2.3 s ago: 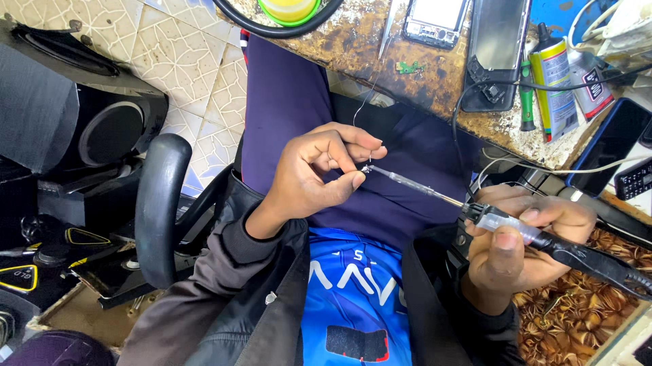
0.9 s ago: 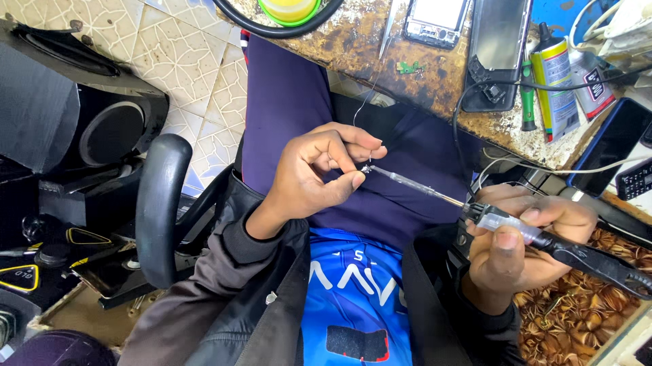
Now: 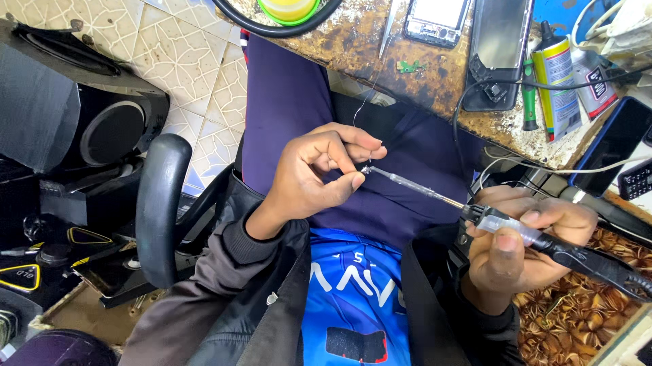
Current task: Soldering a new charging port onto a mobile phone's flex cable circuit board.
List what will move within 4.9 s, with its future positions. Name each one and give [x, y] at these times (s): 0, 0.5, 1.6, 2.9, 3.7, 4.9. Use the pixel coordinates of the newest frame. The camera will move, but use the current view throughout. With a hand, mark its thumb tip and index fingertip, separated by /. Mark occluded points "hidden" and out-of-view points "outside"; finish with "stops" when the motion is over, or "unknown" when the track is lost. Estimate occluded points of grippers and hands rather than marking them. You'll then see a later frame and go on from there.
left hand: [364, 178]/[349, 177] [365, 178]/[348, 177] [364, 178]/[348, 177] [364, 178]/[349, 178] [364, 179]/[349, 178] [355, 168]/[345, 168]
right hand: [507, 224]/[535, 215] [507, 222]/[534, 214] [508, 225]/[534, 216] [506, 223]/[533, 215] [505, 224]/[532, 215] [522, 226]/[543, 220]

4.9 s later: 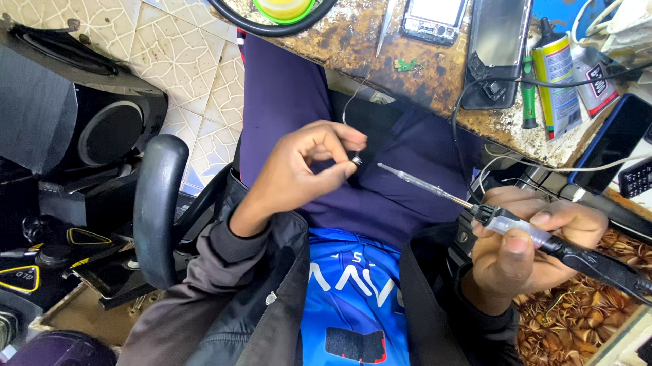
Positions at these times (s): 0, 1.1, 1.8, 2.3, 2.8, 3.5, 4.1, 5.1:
soldering iron with black taped handle: [515, 228] [562, 229] [556, 234] [521, 237] [518, 235] stops
small metal charging port on black plug: [356, 161] [374, 180] [373, 181] [368, 175] stops
thin solder wire: [354, 96] [383, 107] stops
left hand: [352, 167]/[343, 168] [371, 200]/[366, 183] [372, 202]/[365, 180] [364, 191]/[356, 178] stops
right hand: [521, 226]/[543, 219] [584, 236]/[591, 228] [573, 244]/[586, 235] [535, 248]/[559, 233] [531, 244]/[553, 231] stops

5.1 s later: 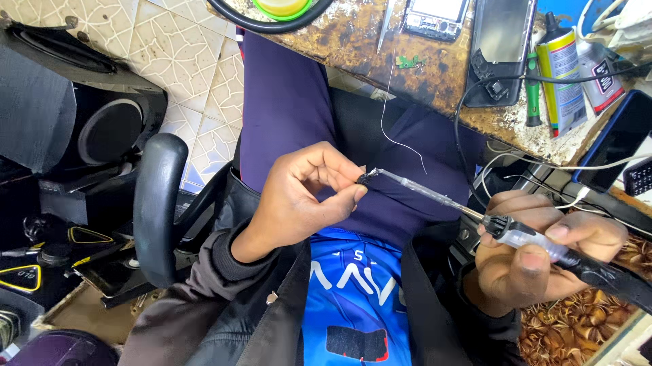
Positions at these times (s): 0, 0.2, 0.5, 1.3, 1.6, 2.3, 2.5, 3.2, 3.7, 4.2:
soldering iron with black taped handle: [521, 236] [523, 237] [523, 236] [526, 236] [539, 237] [555, 234] [567, 229] [487, 148] [455, 93] [427, 84]
small metal charging port on black plug: [367, 177] [367, 176] [367, 177] [368, 175] [374, 172] [366, 166] [376, 163] [415, 125] [375, 103] [376, 106]
thin solder wire: [385, 105] [385, 105] [385, 105] [385, 105] [385, 105] [385, 105] [385, 105] [368, 83] [311, 38] [311, 38]
left hand: [365, 193]/[360, 176] [365, 192]/[359, 176] [365, 193]/[359, 176] [365, 192]/[358, 177] [361, 189]/[366, 173] [360, 186]/[370, 166] [376, 177]/[382, 166] [410, 133]/[405, 131] [376, 106]/[371, 113] [374, 111]/[372, 118]
right hand: [536, 247]/[559, 234] [535, 247]/[559, 233] [536, 246]/[559, 231] [539, 247]/[562, 233] [556, 247]/[576, 234] [573, 241]/[585, 230] [585, 235]/[592, 227] [459, 176]/[465, 165] [417, 103]/[414, 113] [380, 100]/[382, 106]

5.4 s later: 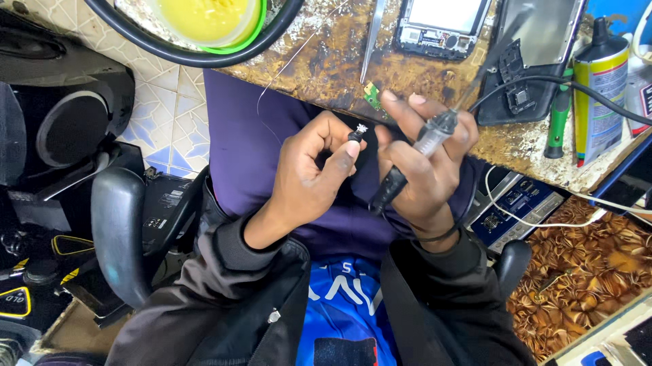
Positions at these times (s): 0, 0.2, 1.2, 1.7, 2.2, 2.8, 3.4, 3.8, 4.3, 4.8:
soldering iron with black taped handle: [440, 127] [464, 130] [448, 108] [448, 107] [448, 109] [473, 117] [473, 148] [496, 142] [493, 144] [493, 129]
small metal charging port on black plug: [357, 134] [366, 132] [379, 119] [379, 119] [379, 120] [384, 132] [381, 150] [379, 169] [384, 178] [387, 182]
small green circuit board: [374, 98] [376, 97] [374, 99] [373, 100] [374, 104] [379, 113] [376, 133] [382, 153] [386, 164] [393, 168]
left hand: [356, 141]/[347, 157] [364, 142]/[361, 150] [371, 127]/[376, 136] [369, 125]/[373, 138] [370, 126]/[369, 140] [372, 134]/[371, 148] [375, 149]/[380, 140] [373, 166]/[379, 161] [378, 180]/[389, 174] [386, 181]/[394, 173]
right hand: [377, 131]/[389, 155] [390, 135]/[404, 157] [385, 123]/[402, 144] [381, 124]/[401, 143] [379, 127]/[399, 142] [388, 142]/[422, 159] [381, 160]/[416, 186] [403, 179]/[443, 187] [401, 187]/[435, 192] [404, 192]/[453, 182]

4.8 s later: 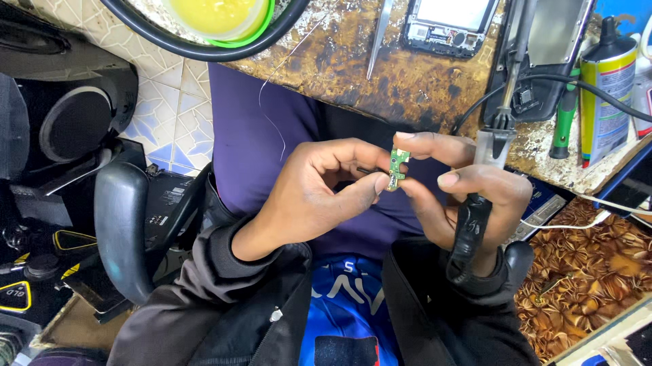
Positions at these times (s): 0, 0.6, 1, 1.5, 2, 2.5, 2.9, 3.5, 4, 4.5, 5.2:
soldering iron with black taped handle: [497, 129] [496, 138] [496, 138] [494, 139] [496, 141] [501, 139] [507, 144] [506, 144] [507, 150] [507, 152] [512, 164]
small metal charging port on black plug: [390, 181] [386, 180] [389, 182] [390, 184] [392, 184] [392, 181] [395, 184] [395, 189] [390, 189] [388, 192] [388, 195]
small green circuit board: [396, 167] [392, 166] [394, 169] [395, 171] [397, 172] [398, 169] [402, 172] [402, 176] [398, 178] [397, 180] [399, 186]
left hand: [388, 180]/[397, 172] [378, 176]/[392, 171] [382, 183]/[396, 178] [383, 190]/[386, 178] [382, 187]/[390, 174] [385, 180]/[393, 170] [386, 182]/[395, 170] [383, 186]/[391, 170] [383, 187]/[391, 177] [385, 189]/[388, 179] [382, 194]/[388, 184]
right hand: [407, 191]/[456, 182] [399, 192]/[448, 188] [401, 194]/[446, 190] [403, 191]/[447, 191] [406, 193]/[457, 193] [406, 193]/[461, 191] [407, 195]/[466, 192] [407, 198]/[471, 192] [404, 199]/[468, 203] [401, 201]/[468, 205] [401, 205]/[468, 213]

